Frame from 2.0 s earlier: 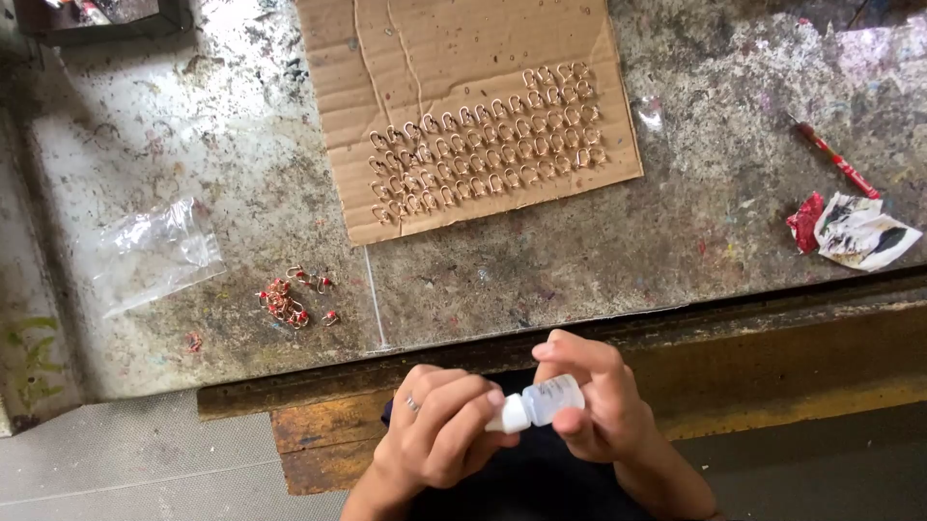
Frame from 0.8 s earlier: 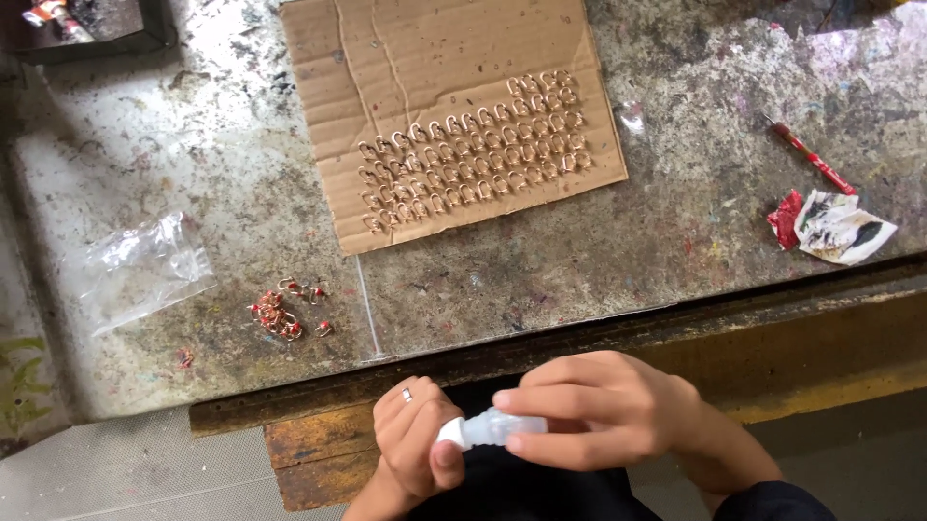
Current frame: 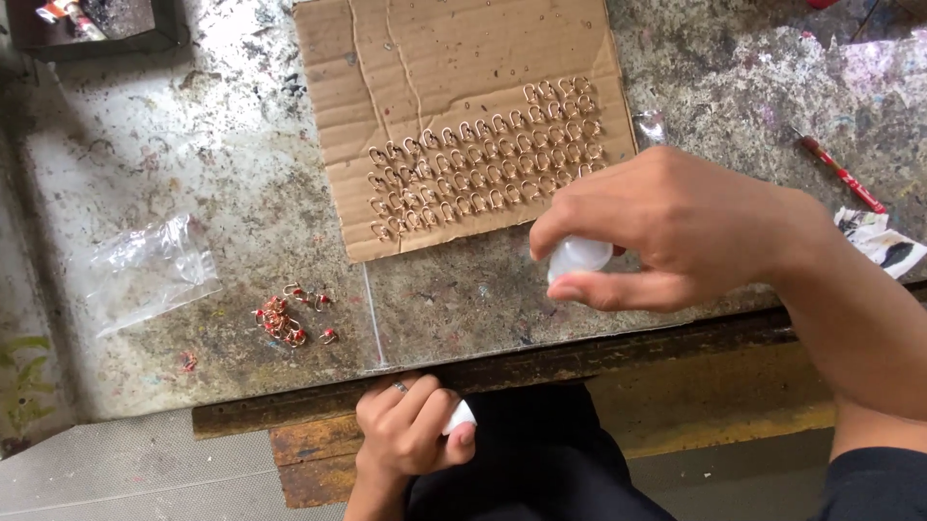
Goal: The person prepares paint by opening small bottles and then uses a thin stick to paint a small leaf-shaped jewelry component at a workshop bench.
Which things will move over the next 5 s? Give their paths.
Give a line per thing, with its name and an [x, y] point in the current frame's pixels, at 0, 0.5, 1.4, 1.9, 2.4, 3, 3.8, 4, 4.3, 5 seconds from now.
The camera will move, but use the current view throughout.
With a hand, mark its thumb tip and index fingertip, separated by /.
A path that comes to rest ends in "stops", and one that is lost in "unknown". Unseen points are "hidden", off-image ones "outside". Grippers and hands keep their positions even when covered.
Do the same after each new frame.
clear plastic dropper bottle: [579, 258] [593, 267] [590, 276] [604, 272] [598, 273] [595, 278] [596, 284] [597, 283] [604, 276] [604, 289]
left hand: [468, 427]/[441, 414] [469, 420]/[453, 399] stops
right hand: [562, 289]/[547, 266] [584, 308]/[563, 264] [572, 316]/[575, 272] [590, 310]/[582, 269] [585, 315]/[580, 267] [575, 301]/[576, 271] [570, 312]/[586, 279] [572, 317]/[585, 278] [577, 312]/[587, 270] [577, 327]/[587, 283]

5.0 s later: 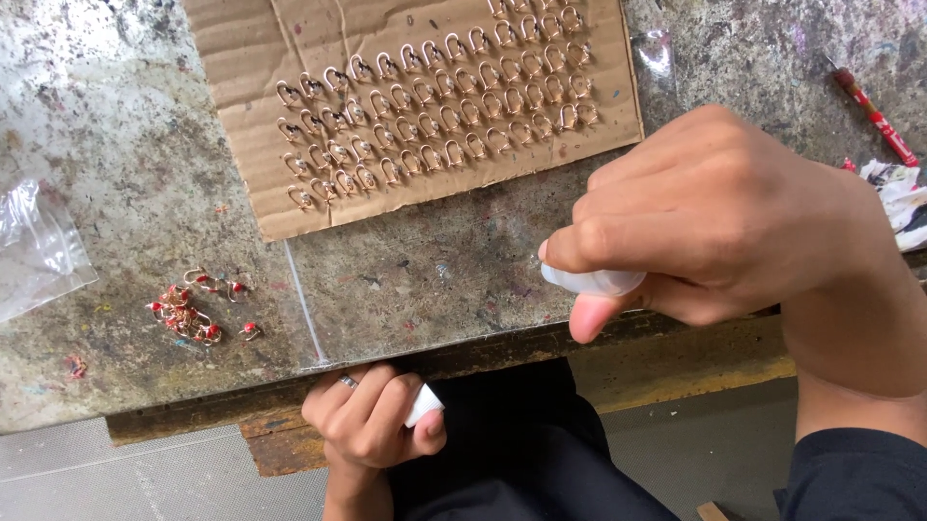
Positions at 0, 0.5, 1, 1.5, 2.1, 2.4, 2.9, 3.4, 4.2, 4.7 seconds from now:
clear plastic dropper bottle: [594, 278] [596, 273] [579, 273] [576, 261] [587, 256] [646, 265] [575, 461] [534, 444] [515, 457] [747, 360]
white bottle cap: [423, 404] [425, 402] [422, 404] [426, 402] [420, 416] [401, 462] [444, 479] [475, 453] [482, 470] [710, 422]
left hand: [435, 415]/[414, 389] [436, 414]/[414, 389] [434, 414]/[412, 391] [436, 415]/[414, 389] [428, 428]/[415, 394] [399, 479]/[404, 432] [427, 486]/[453, 445] [476, 470]/[474, 431] [483, 482]/[479, 424] [525, 472]/[498, 431]
right hand: [558, 325]/[572, 270] [563, 321]/[577, 266] [554, 318]/[560, 266] [552, 296]/[553, 254] [569, 280]/[558, 252] [637, 272]/[618, 244] [579, 475]/[577, 427] [516, 470]/[519, 405] [502, 469]/[513, 425] [749, 338]/[766, 312]

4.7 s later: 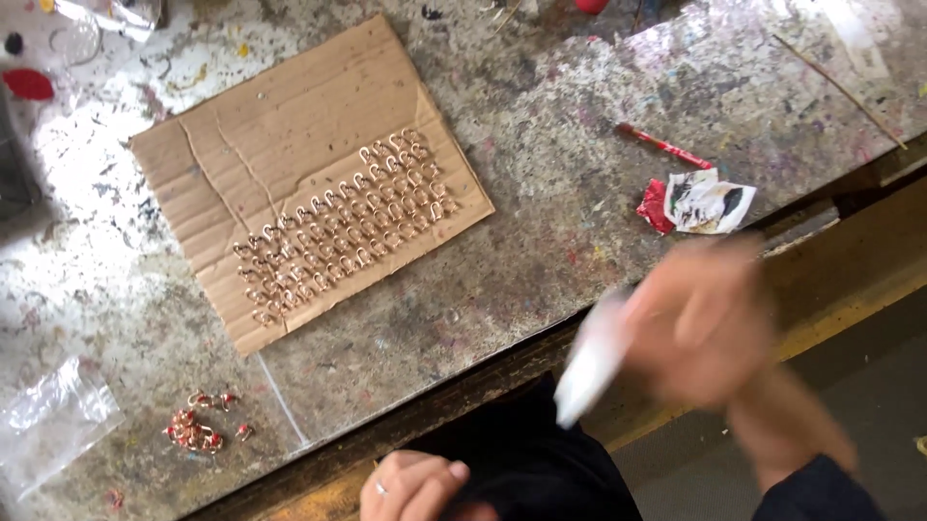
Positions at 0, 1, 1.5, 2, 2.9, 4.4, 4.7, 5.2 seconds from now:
clear plastic dropper bottle: [601, 344] [680, 30] [680, 30] [680, 30] [680, 30] [680, 30] [680, 30] hidden
white bottle cap: [575, 398] [702, 2] [702, 2] [702, 2] [702, 2] hidden hidden hidden
yellow paint bottle: hidden outside [587, 164] [494, 332] [404, 415] [383, 406] stops
yellow bottle cap: hidden hidden hidden [543, 318] [452, 401] [546, 215] stops
thin wooden stick: [840, 91] [840, 91] [840, 91] [840, 91] [840, 91] [839, 75] [755, 236] [759, 245]
left hand: [488, 493]/[461, 463] [429, 436]/[419, 430] [428, 452]/[423, 441] [434, 420]/[377, 400] [425, 429]/[404, 385] [392, 408]/[354, 383] stops

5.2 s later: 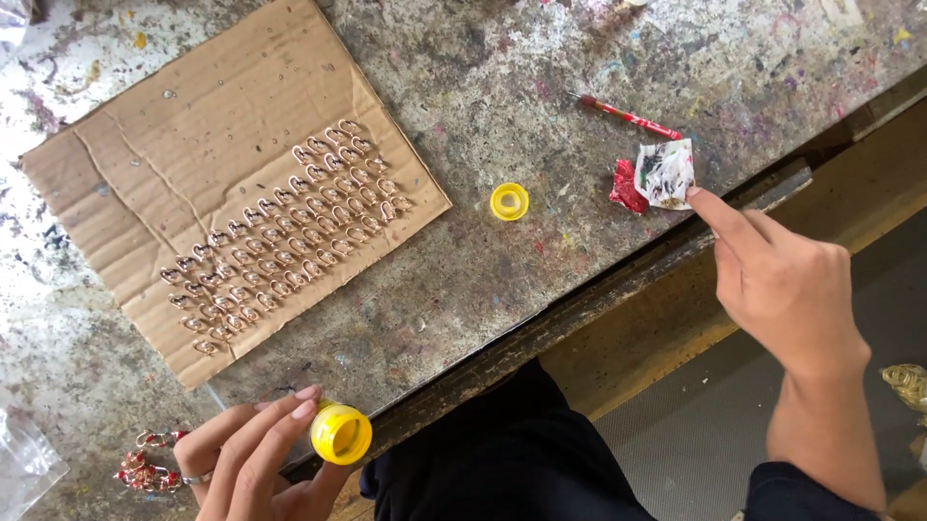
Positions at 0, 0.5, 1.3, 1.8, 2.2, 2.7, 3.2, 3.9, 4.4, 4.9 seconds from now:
yellow paint bottle: [338, 431] [338, 427] [335, 421] [338, 422] [351, 391] [344, 367] [347, 372] stops
thin wooden stick: [731, 216] [734, 224] [706, 226] [746, 224] [785, 222] [572, 392] [419, 409] [351, 409] [291, 452] [284, 459]
left hand: [362, 432]/[305, 404] [356, 423]/[305, 403] [343, 421]/[305, 400] [352, 420]/[305, 400] [351, 390]/[315, 374] [341, 369]/[312, 357] [347, 377]/[314, 361] [348, 380]/[315, 362] [341, 375]/[314, 362] [330, 374]/[312, 362]
right hand: [729, 229]/[694, 199] [756, 245]/[764, 198] [725, 239]/[704, 204] [738, 261]/[701, 208] [765, 275]/[769, 268] [568, 376]/[533, 359] [445, 407]/[421, 404] [400, 396]/[385, 386] [394, 401]/[379, 390] [390, 405]/[373, 391]

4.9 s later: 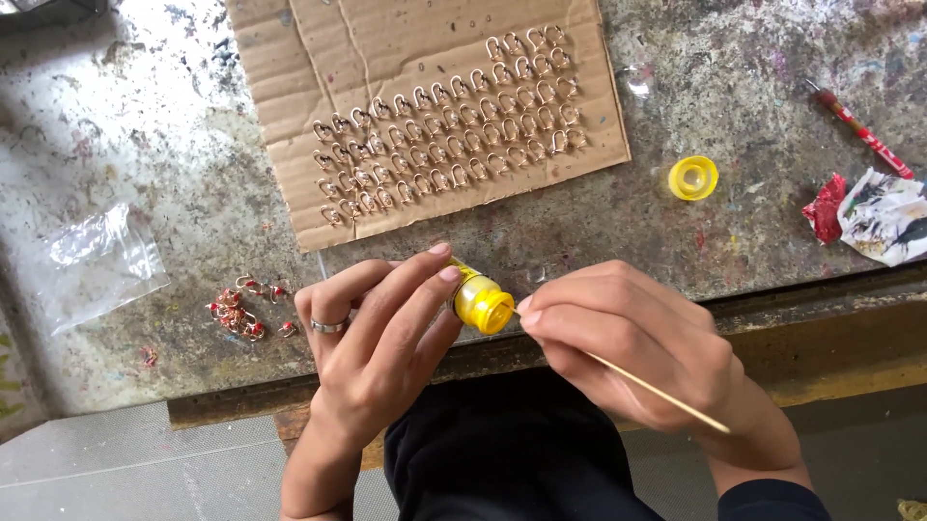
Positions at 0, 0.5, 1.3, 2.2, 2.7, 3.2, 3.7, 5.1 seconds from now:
thin wooden stick: [620, 370] [715, 382] [727, 367] [713, 358] [721, 365] [729, 369] [608, 390] [715, 386]
right hand: [538, 347]/[526, 326] [610, 357]/[620, 340] [697, 370]/[722, 361] [642, 348]/[661, 330] [649, 349]/[673, 333] [698, 378]/[731, 373] [537, 347]/[533, 326] [672, 390]/[700, 381]

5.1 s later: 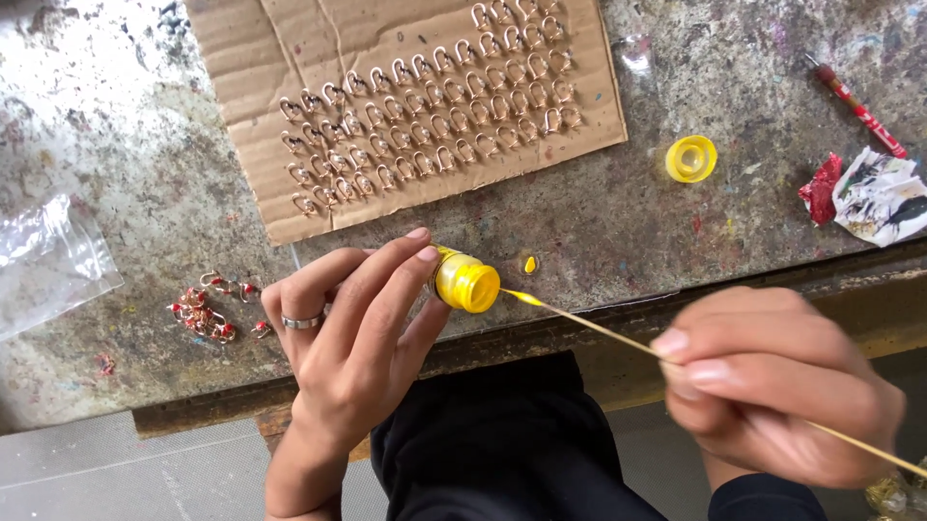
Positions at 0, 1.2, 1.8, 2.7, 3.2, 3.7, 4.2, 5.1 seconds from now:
yellow paint bottle: [463, 281] [461, 282] [462, 283] [463, 297] [462, 301] [459, 296] [457, 281] [459, 280]
thin wooden stick: [717, 379] [715, 365] [709, 363] [608, 414] [620, 407] [651, 405] [685, 400] [715, 369]
right hand: [672, 385]/[701, 374] [654, 359]/[674, 342] [637, 349]/[651, 329] [519, 360]/[517, 336] [521, 357]/[521, 332] [535, 377]/[541, 348] [643, 404]/[694, 395] [676, 366]/[711, 364]

